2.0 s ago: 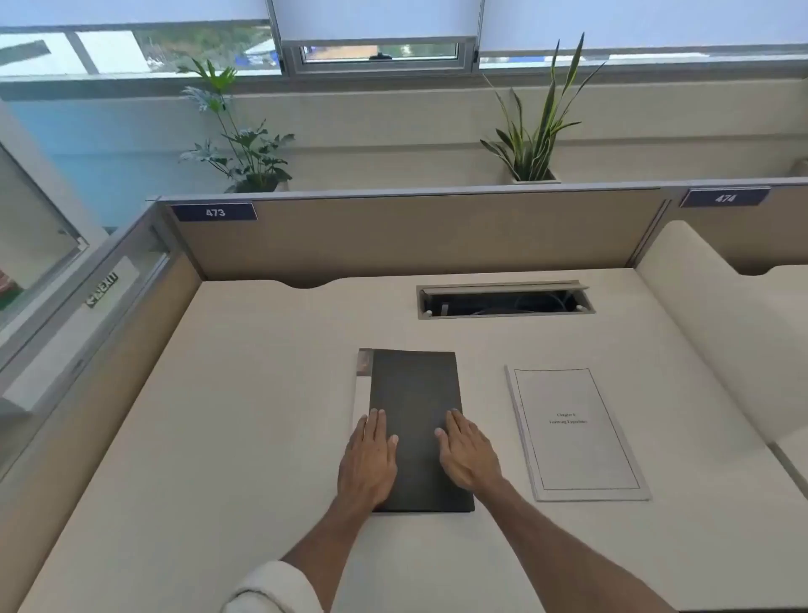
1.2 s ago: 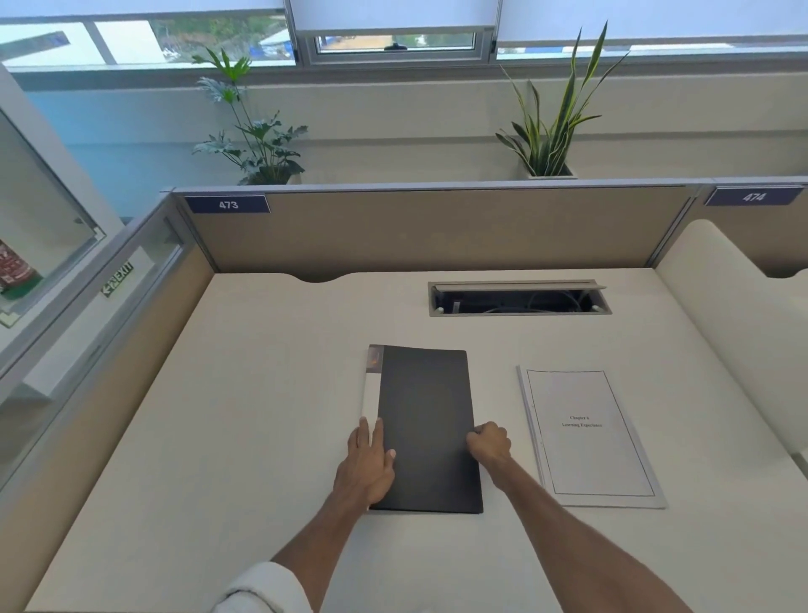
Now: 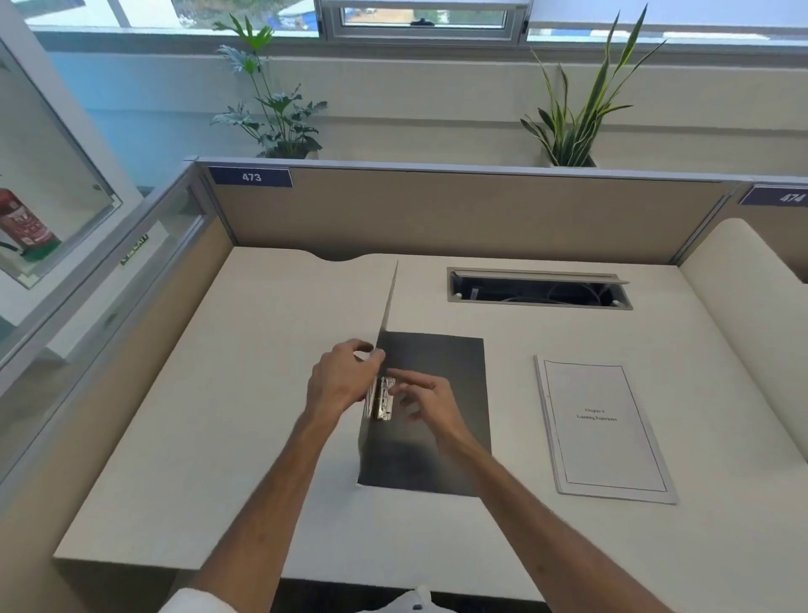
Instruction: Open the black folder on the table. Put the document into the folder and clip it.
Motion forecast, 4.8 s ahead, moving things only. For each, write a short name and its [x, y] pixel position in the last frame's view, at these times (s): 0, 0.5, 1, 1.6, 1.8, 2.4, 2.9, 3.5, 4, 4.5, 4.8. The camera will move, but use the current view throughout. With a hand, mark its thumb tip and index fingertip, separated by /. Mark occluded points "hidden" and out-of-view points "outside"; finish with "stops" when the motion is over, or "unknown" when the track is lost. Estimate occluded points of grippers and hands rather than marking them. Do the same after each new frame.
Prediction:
black folder: [419, 407] [381, 400] [380, 403] stops
left hand: [380, 347]/[372, 347] [264, 381]/[259, 369] [289, 409]/[257, 392] [371, 403]/[360, 366] [386, 411]/[372, 373] [393, 413]/[371, 380] [392, 396]/[396, 392] [387, 373]/[392, 367] [412, 375]/[409, 356] [534, 400]/[525, 377] [556, 409]/[540, 393]
right hand: [405, 390]/[389, 374] [422, 433]/[417, 406] [426, 435]/[423, 403] [420, 403]/[424, 371] [424, 408]/[430, 378] [425, 410]/[431, 381] [426, 411]/[432, 382] [427, 410]/[433, 381] [453, 402]/[460, 368] [585, 412]/[596, 384] [633, 427]/[646, 407]

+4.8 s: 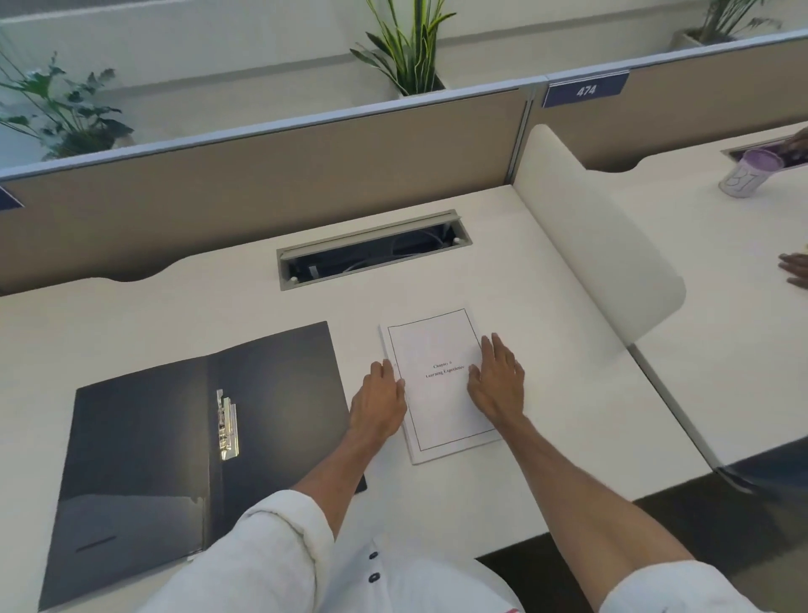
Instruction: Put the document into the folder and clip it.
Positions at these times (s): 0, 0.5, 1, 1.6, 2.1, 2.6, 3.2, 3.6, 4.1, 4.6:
white printed document: [446, 382] [447, 381] [441, 376] [331, 391] [285, 412] stops
left hand: [398, 380]/[386, 366] [402, 385]/[389, 376] [387, 386]/[381, 387] [272, 426]/[276, 417] [214, 471]/[218, 453] [217, 472]/[226, 460] [223, 476]/[231, 477] [225, 478]/[233, 475] [256, 512]/[239, 450] [273, 510]/[261, 443]
right hand: [478, 371]/[488, 345] [476, 365]/[487, 368] [476, 357]/[478, 354] [370, 369]/[372, 368] [329, 389]/[335, 386] [312, 391]/[332, 386] [324, 404]/[335, 396] [329, 403]/[336, 391] [335, 395]/[337, 395] [289, 359]/[283, 343]

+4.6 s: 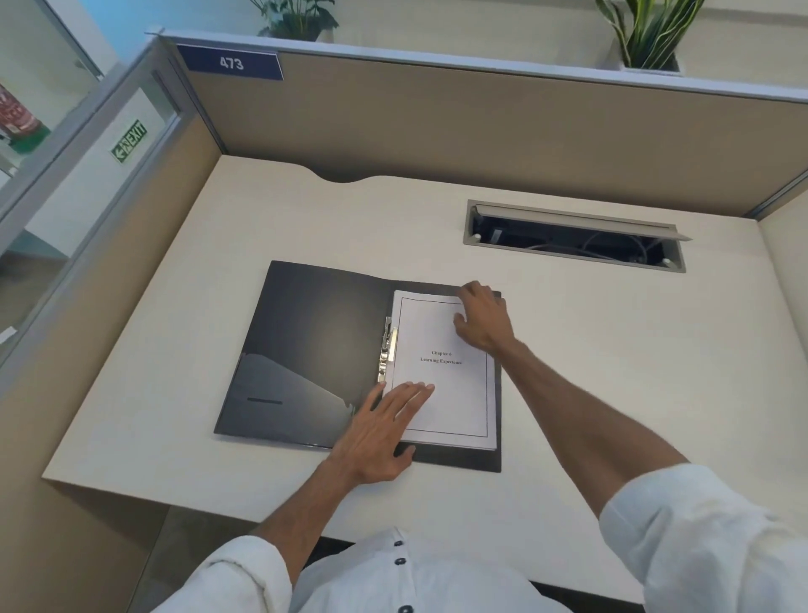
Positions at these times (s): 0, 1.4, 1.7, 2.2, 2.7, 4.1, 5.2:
left hand: [415, 449]/[427, 387] [422, 443]/[440, 397] [410, 412]/[411, 376] [382, 411]/[376, 403] [383, 415]/[383, 412] [365, 390]/[365, 372] [372, 349]/[378, 322]
right hand: [463, 317]/[459, 298] [453, 306]/[451, 299] [490, 332]/[484, 318] [508, 405]/[499, 398] [510, 423]/[496, 406] [469, 386]/[473, 356] [433, 386]/[433, 344]

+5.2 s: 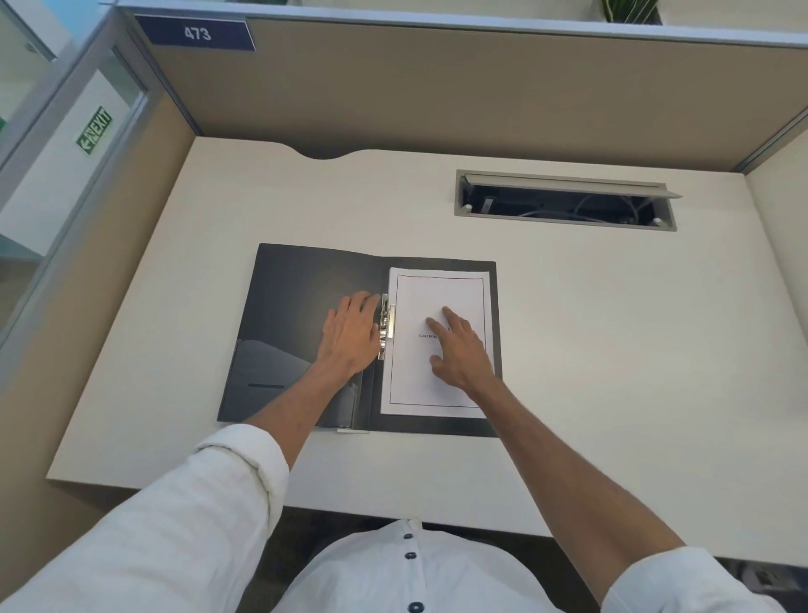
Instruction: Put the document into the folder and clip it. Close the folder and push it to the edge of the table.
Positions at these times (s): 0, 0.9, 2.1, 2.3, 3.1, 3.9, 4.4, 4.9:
black folder: [367, 337] [367, 337] [367, 337] [367, 337] [365, 338] [373, 340] [438, 343] [447, 346]
left hand: [370, 326]/[374, 299] [385, 311]/[385, 311] [381, 349]/[372, 312] [379, 345]/[369, 310] [239, 354]/[229, 334] [287, 322]/[310, 301] [425, 338]/[434, 312] [428, 371]/[428, 337]
right hand: [434, 359]/[431, 318] [434, 359]/[432, 319] [435, 358]/[432, 317] [436, 358]/[432, 318] [327, 370]/[312, 325] [347, 333]/[338, 307] [493, 308]/[469, 321] [506, 369]/[503, 343]

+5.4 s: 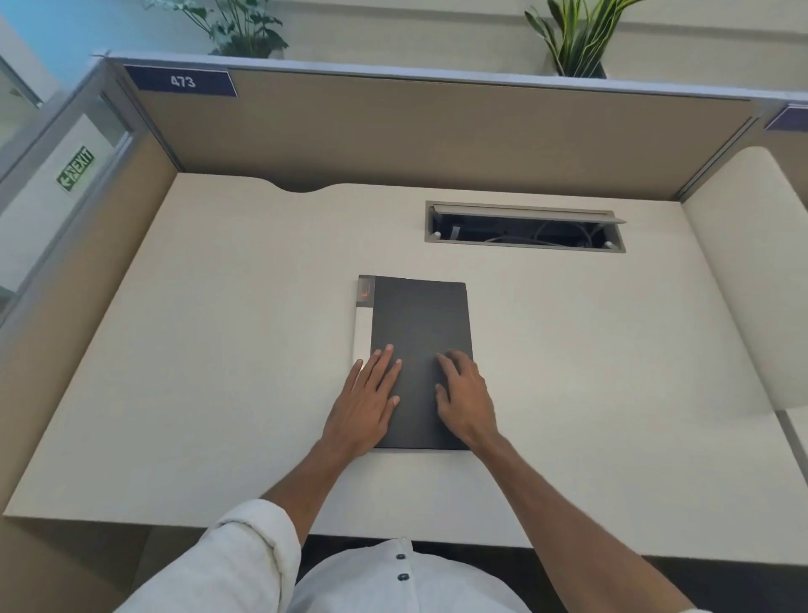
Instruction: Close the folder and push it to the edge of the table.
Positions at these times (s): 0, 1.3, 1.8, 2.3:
black folder: [414, 361] [365, 283] [370, 247] [372, 236]
left hand: [393, 395]/[394, 360] [341, 316]/[335, 284] [346, 277]/[341, 246] [349, 264]/[344, 235]
right hand: [442, 387]/[444, 359] [370, 316]/[378, 283] [374, 277]/[382, 248] [375, 267]/[384, 238]

